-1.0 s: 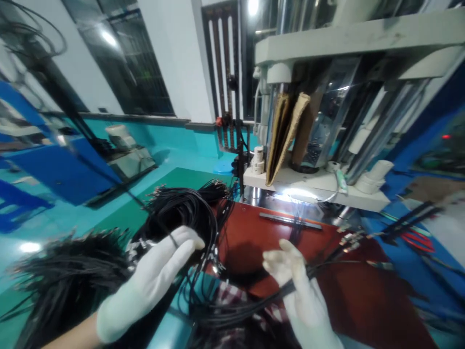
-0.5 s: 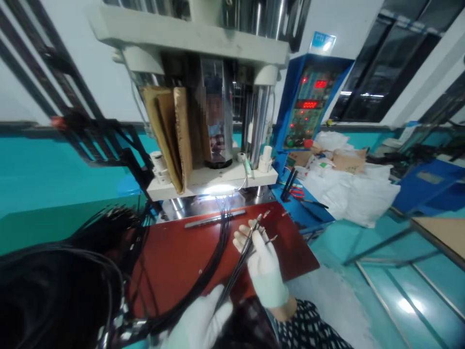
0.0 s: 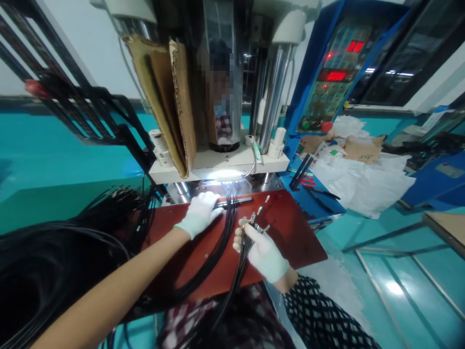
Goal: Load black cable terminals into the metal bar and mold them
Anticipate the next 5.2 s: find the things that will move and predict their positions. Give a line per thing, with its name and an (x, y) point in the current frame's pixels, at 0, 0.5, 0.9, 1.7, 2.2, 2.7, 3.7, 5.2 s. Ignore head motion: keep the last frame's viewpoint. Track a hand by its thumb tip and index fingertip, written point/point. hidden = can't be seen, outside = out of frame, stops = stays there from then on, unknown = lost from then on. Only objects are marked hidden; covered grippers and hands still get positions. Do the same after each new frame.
long metal bar: (220, 205) (191, 221) (193, 231) (205, 227) (206, 226) (205, 229) (209, 226) (209, 229)
bunch of black cables with metal terminals: (240, 267) (241, 265) (238, 272) (228, 272) (226, 277) (227, 273) (228, 278) (225, 280)
left hand: (221, 206)/(219, 201) (189, 225)/(184, 225) (194, 222)/(200, 237) (209, 215)/(213, 229) (210, 217)/(209, 232) (210, 219)/(211, 236) (213, 220)/(210, 235) (215, 225)/(209, 237)
right hand: (247, 223)/(241, 222) (251, 221)/(249, 221) (226, 232)/(220, 237) (207, 253)/(217, 256) (213, 243)/(213, 250) (219, 244)/(211, 252) (215, 243)/(216, 246) (209, 249)/(213, 252)

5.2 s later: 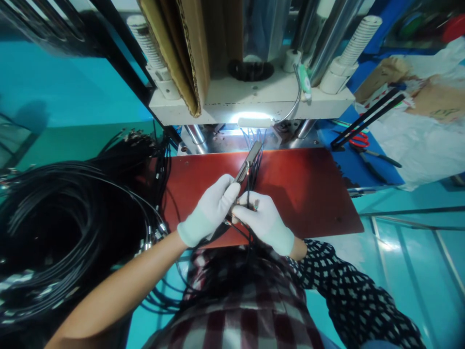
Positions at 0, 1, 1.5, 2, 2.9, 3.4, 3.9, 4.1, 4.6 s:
long metal bar: (234, 189) (230, 193) (225, 188) (228, 191) (217, 191) (224, 194) (226, 194) (229, 196) (221, 196)
left hand: (240, 185)/(233, 197) (237, 184)/(228, 199) (231, 180)/(228, 194) (231, 183)/(234, 195) (221, 185)/(225, 195) (230, 187)/(232, 198) (232, 189)/(230, 199) (237, 193)/(230, 203) (225, 187)/(229, 197)
right hand: (233, 209)/(237, 212) (235, 200)/(240, 208) (274, 169)/(263, 172) (241, 190)/(239, 206) (318, 182)/(305, 177) (280, 185)/(272, 184) (241, 187)/(256, 205) (245, 188)/(248, 200) (291, 236)/(292, 231)

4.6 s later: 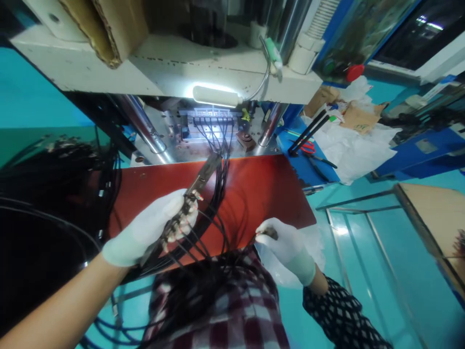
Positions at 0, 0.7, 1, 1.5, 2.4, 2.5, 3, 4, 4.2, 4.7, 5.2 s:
long metal bar: (182, 207) (176, 204) (180, 206) (183, 210) (182, 214) (180, 213) (182, 214) (189, 217) stops
bunch of black cables with metal terminals: (211, 254) (201, 250) (203, 248) (205, 253) (205, 252) (205, 251) (209, 250) (211, 249) (213, 247) (212, 246) (210, 249)
left hand: (186, 198)/(193, 208) (183, 198)/(188, 207) (187, 202)/(185, 215) (193, 205)/(185, 218) (189, 207)/(186, 219) (187, 207)/(185, 219) (192, 206)/(185, 220) (201, 210)/(194, 220) stops
right hand: (258, 237)/(259, 232) (224, 189)/(219, 190) (207, 205)/(209, 209) (205, 200)/(211, 205) (227, 203)/(222, 200) (227, 204)/(221, 202) (220, 195)/(224, 201) (220, 194)/(226, 203) (223, 193)/(223, 200) (225, 196)/(227, 203) (220, 201)/(221, 207)

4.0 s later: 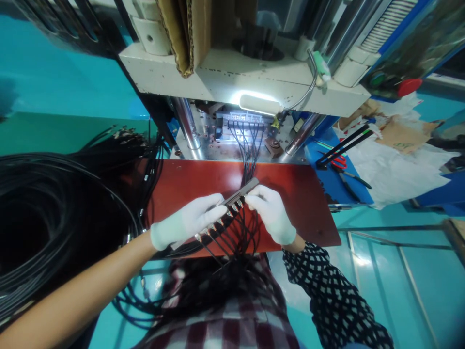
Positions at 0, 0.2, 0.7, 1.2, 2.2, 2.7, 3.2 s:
bunch of black cables with metal terminals: (234, 248) (235, 247) (233, 245) (231, 248) (224, 254) (222, 255) (217, 256)
right hand: (247, 197)/(252, 206) (249, 196)/(248, 203) (250, 199)/(250, 207) (245, 204)/(245, 209) (227, 220)/(230, 220) (227, 218)/(228, 221) (215, 232)/(219, 232)

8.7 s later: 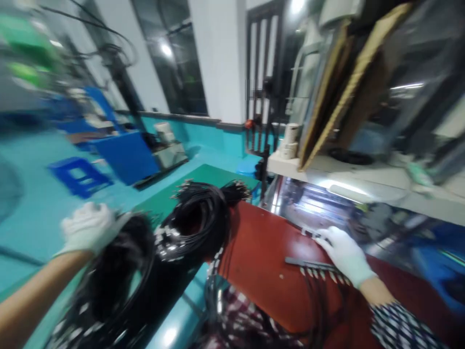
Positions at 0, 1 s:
long metal bar: (320, 267) (329, 265)
bunch of black cables with metal terminals: (323, 305) (321, 318)
left hand: (155, 203)/(139, 210) (328, 266)/(327, 267)
right hand: (317, 235)/(316, 236) outside

